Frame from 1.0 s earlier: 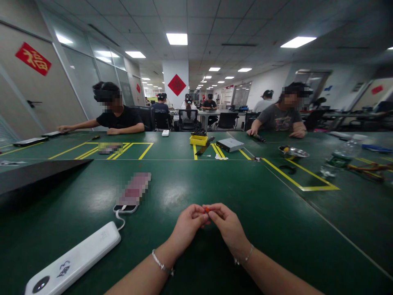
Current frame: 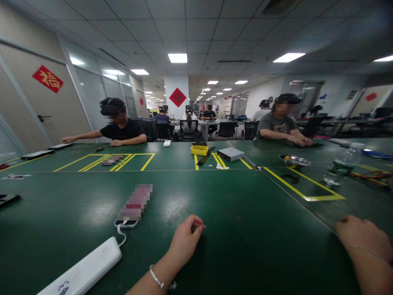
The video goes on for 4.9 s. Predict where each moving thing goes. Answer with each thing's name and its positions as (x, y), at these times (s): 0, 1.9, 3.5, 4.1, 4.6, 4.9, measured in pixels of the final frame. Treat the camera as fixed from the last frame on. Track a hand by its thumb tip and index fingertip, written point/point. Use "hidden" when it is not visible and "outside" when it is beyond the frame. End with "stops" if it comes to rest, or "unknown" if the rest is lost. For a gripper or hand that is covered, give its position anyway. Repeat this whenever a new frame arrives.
left hand: (201, 227)/(203, 225) (206, 241)/(209, 223) (198, 218)/(199, 219) (206, 226)/(203, 220) (204, 222)/(206, 221) (203, 222)/(206, 219)
right hand: (341, 224)/(339, 221) (328, 224)/(330, 229) (315, 212)/(311, 214) (218, 217)/(218, 213) (217, 212)/(217, 215) (214, 215)/(212, 214)

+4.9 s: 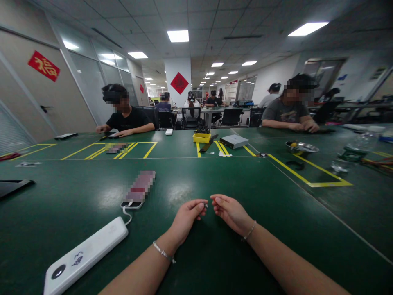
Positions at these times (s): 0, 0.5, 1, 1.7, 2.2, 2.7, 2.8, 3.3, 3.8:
right hand: (214, 199)/(213, 198) (216, 199)/(211, 198) (212, 199)/(209, 203) (210, 201)/(209, 205) (209, 203)/(208, 207) (213, 204)/(206, 200) (215, 202)/(208, 198) unknown

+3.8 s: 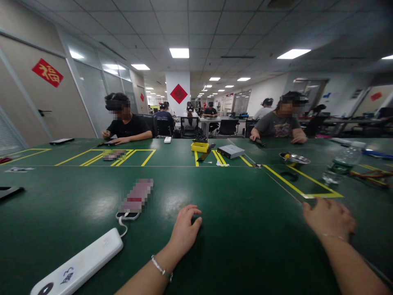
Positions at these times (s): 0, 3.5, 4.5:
right hand: (305, 203)/(315, 199) (314, 214)/(314, 219) (208, 215)/(207, 210)

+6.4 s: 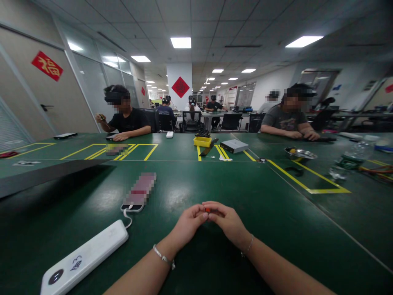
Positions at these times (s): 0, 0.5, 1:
right hand: (209, 217)/(204, 209) (307, 196)/(306, 195) (324, 204)/(325, 202)

